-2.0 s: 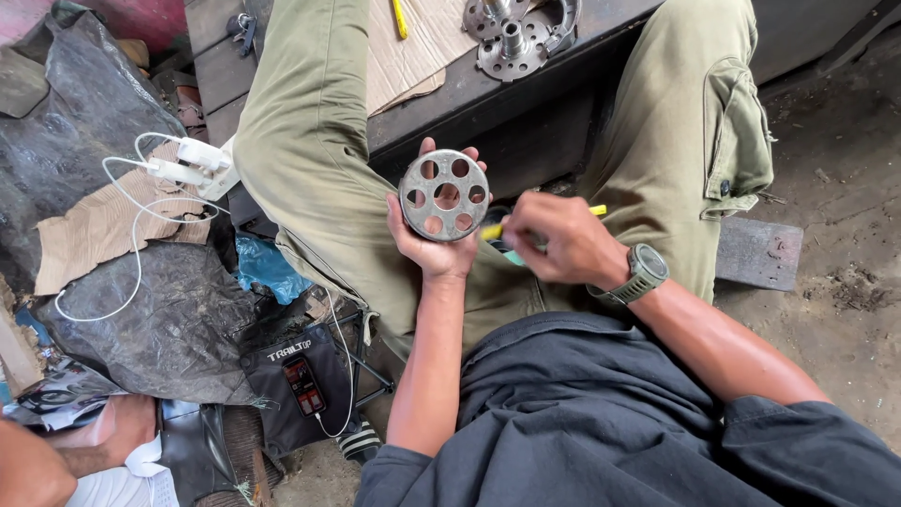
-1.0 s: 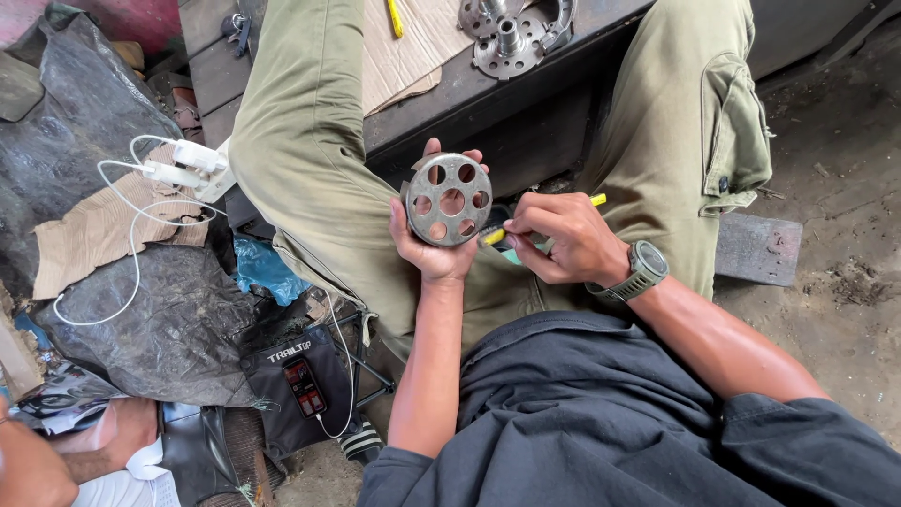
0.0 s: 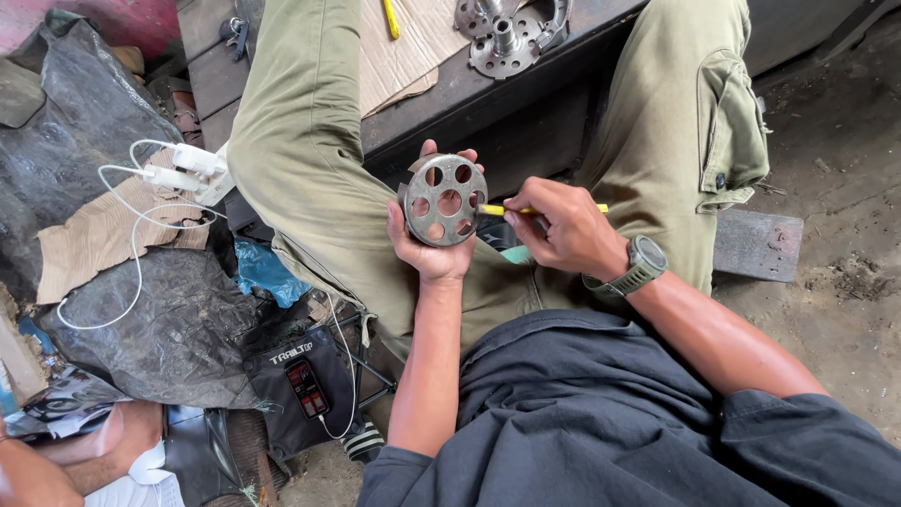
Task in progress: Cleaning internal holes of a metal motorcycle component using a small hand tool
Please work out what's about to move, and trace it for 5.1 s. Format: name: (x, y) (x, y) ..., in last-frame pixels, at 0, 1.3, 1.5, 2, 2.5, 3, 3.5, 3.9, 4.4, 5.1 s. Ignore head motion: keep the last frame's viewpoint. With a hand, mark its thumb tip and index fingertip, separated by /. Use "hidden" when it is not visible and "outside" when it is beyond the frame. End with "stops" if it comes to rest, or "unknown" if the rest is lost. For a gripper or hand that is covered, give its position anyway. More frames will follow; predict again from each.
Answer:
small yellow-handled brush: (539, 210) (538, 211) (538, 210) (531, 222) (527, 228) (538, 209) (527, 229) (534, 226) (537, 214) (542, 212)
left hand: (387, 203)/(426, 142) (385, 204)/(422, 142) (385, 205)/(423, 144) (384, 205)/(422, 145) (383, 203)/(423, 147) (383, 201)/(425, 145) (382, 201)/(428, 148) (382, 196)/(435, 148) (386, 192)/(442, 146) (386, 195)/(442, 150)
right hand: (511, 217)/(516, 213) (510, 213)/(513, 212) (510, 211)/(516, 210) (501, 229)/(504, 223) (500, 238)/(501, 234) (513, 210)/(518, 208) (500, 235)/(504, 230) (502, 241)/(510, 237) (510, 222)/(513, 222) (512, 227)/(521, 225)

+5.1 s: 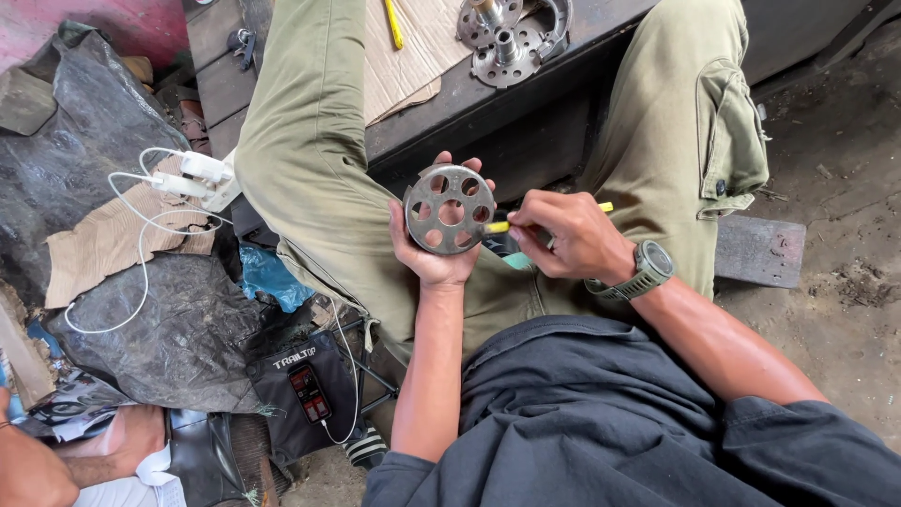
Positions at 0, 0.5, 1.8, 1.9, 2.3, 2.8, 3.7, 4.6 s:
small yellow-handled brush: (543, 218) (556, 202) (559, 194) (553, 202) (557, 195) (559, 199) (562, 189) (548, 186)
left hand: (390, 202)/(445, 157) (398, 205)/(457, 159) (406, 202)/(466, 159) (398, 202)/(455, 158) (405, 202)/(464, 159) (405, 202)/(459, 157) (393, 206)/(449, 159) (405, 205)/(456, 158)
right hand: (513, 233)/(523, 231) (525, 207)/(531, 207) (524, 201)/(533, 203) (522, 209)/(532, 214) (526, 202)/(534, 206) (527, 202)/(535, 205) (535, 186)/(539, 187) (519, 199)/(517, 199)

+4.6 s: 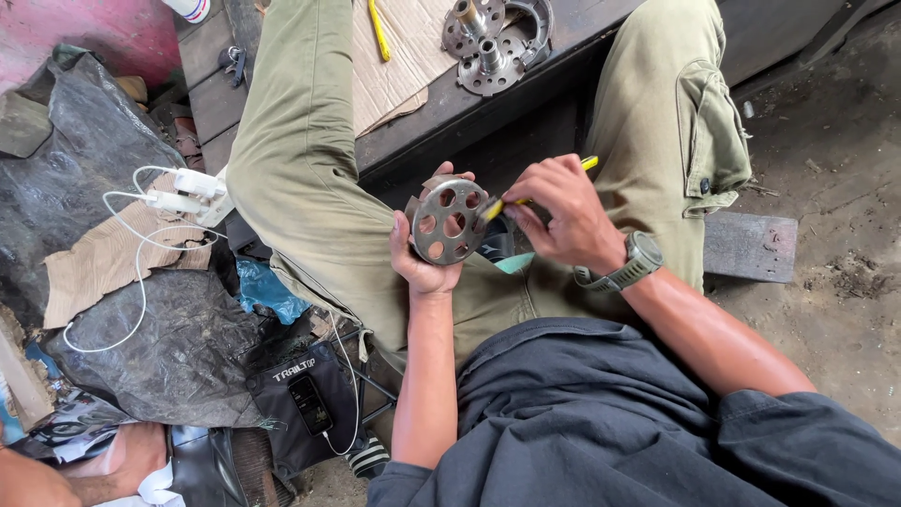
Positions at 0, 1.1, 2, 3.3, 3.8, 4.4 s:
small yellow-handled brush: (535, 190) (533, 181) (533, 178) (530, 183) (541, 171) (548, 164)
right hand: (507, 204)/(505, 205) (510, 200)/(506, 200) (516, 197)/(508, 193) (503, 207)/(497, 206) (516, 193)/(510, 189) (519, 187)/(515, 185)

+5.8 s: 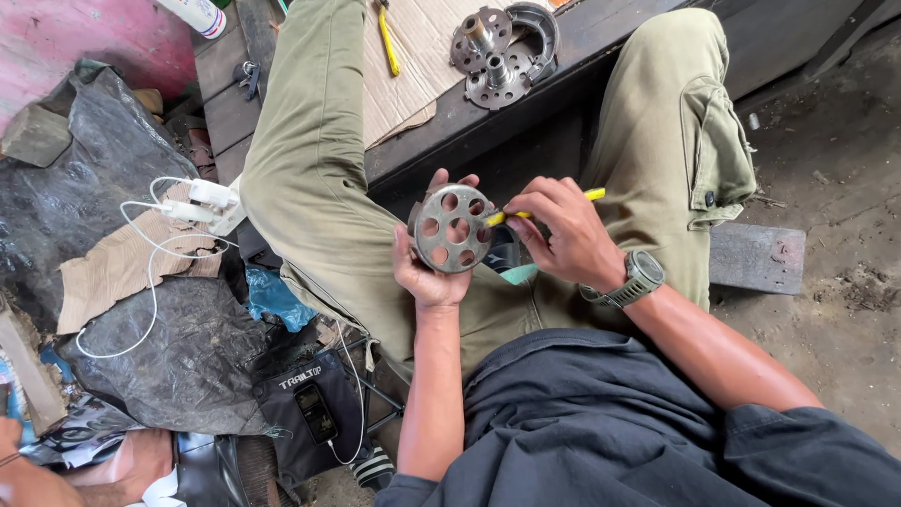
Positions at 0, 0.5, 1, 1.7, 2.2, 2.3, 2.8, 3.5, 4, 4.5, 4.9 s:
small yellow-handled brush: (541, 208) (544, 209) (544, 204) (545, 216) (541, 224) (544, 224) (540, 229) (545, 221) (542, 225) (532, 232) (534, 218)
right hand: (511, 218)/(506, 212) (514, 222)/(506, 218) (513, 216)/(510, 212) (514, 225)/(513, 224) (511, 232)/(515, 229) (514, 231)/(517, 226) (510, 237)/(517, 237) (515, 225)/(519, 227) (511, 231)/(515, 233) (502, 237)/(506, 236) (498, 232)/(505, 235)

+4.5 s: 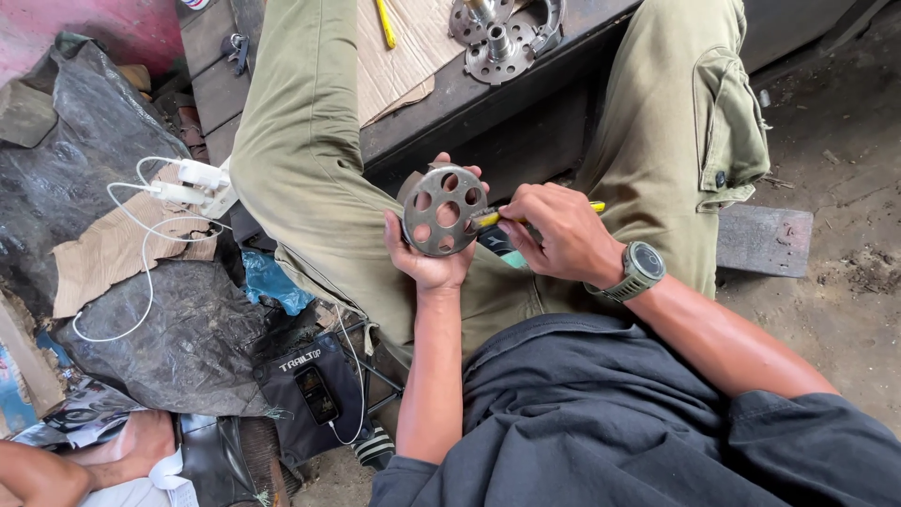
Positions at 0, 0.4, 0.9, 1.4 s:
small yellow-handled brush: (535, 215) (537, 200) (554, 184) (539, 196)
right hand: (504, 220)/(508, 219) (500, 215)/(507, 218) (516, 195)/(523, 197) (504, 205)/(510, 204)

